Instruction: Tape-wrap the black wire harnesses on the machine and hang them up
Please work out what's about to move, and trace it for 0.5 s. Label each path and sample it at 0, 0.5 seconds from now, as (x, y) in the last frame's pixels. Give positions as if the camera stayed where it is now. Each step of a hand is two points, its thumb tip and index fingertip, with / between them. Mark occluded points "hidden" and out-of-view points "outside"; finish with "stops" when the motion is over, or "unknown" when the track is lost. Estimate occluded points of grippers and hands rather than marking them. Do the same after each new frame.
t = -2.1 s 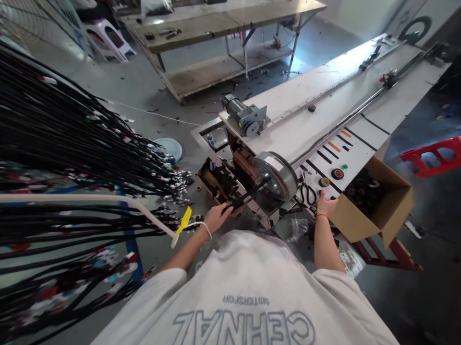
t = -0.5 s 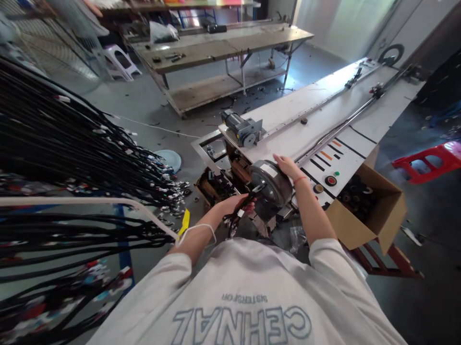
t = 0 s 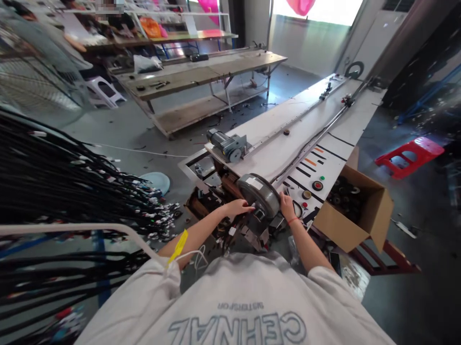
black scissors: (279, 224) (268, 239)
left hand: (255, 208)/(249, 212) (242, 194)/(239, 195)

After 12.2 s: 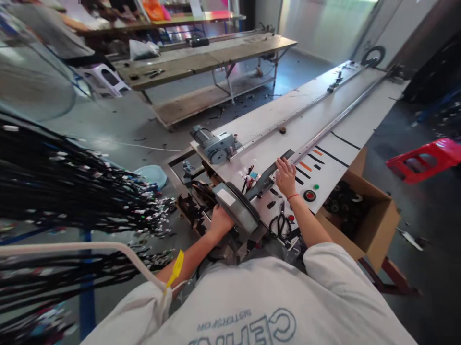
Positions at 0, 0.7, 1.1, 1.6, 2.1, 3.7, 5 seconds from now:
black wire harness: hidden hidden (198, 246) (223, 224) (220, 227) (207, 237) (210, 236)
right hand: (281, 171)/(277, 167) (314, 192)/(317, 186) (307, 195)/(311, 189) (288, 214)/(305, 213) (295, 213)/(313, 217) (294, 214)/(308, 215) (295, 214)/(313, 217)

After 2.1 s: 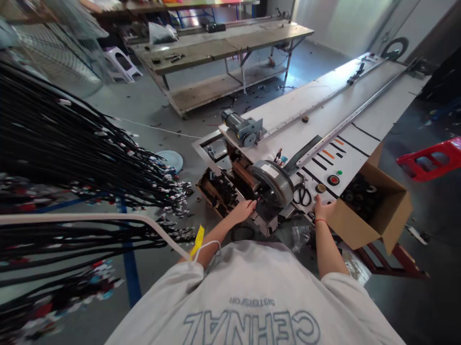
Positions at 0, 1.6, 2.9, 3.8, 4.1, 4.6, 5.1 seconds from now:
black wire harness: (257, 199) (244, 208) (248, 206) (254, 196) (250, 203) (252, 203) (254, 199)
left hand: (257, 200)/(254, 210) (236, 220)/(235, 224) (234, 225)/(229, 228) (251, 204)/(251, 207) (249, 217)/(243, 218) (237, 219)/(235, 222) (248, 212)/(246, 217)

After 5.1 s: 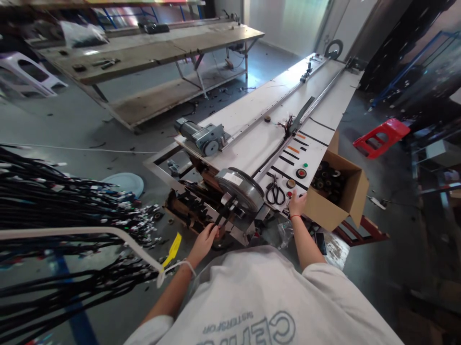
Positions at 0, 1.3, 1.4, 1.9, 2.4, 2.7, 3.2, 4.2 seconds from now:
black wire harness: (223, 211) (259, 160) (259, 160) (259, 160) (254, 171) (261, 166) stops
black scissors: (275, 192) (276, 196) (278, 197) (232, 225) (273, 196) stops
left hand: (219, 225)/(219, 231) (223, 190)/(218, 187) (223, 190)/(218, 187) (211, 186)/(203, 177) (228, 201)/(233, 197) (240, 199)/(239, 208) (232, 205)/(232, 199) (218, 220)/(220, 222)
right hand: (295, 190)/(305, 192) (280, 206)/(282, 201) (276, 208)/(278, 209) (227, 206)/(232, 229) (270, 201)/(275, 207) (296, 170)/(299, 167) (298, 167)/(303, 166) (297, 167)/(304, 164)

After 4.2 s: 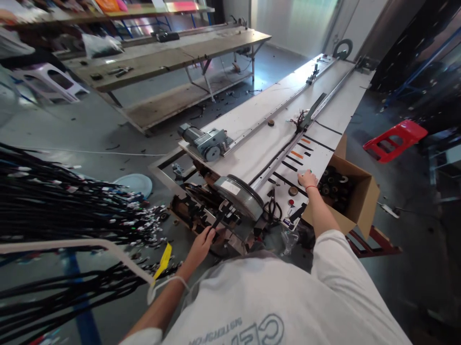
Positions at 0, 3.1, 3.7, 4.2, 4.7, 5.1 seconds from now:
black wire harness: (263, 172) (259, 164) (261, 166) (263, 166) (264, 169) (263, 172)
left hand: (215, 230)/(218, 231) (209, 231)/(211, 239) (223, 226)/(222, 233) (202, 250)/(200, 255) (212, 231)/(212, 237) (222, 226)/(220, 228)
right hand: (299, 174)/(307, 171) (288, 197)/(303, 197) (293, 197)/(304, 200) stops

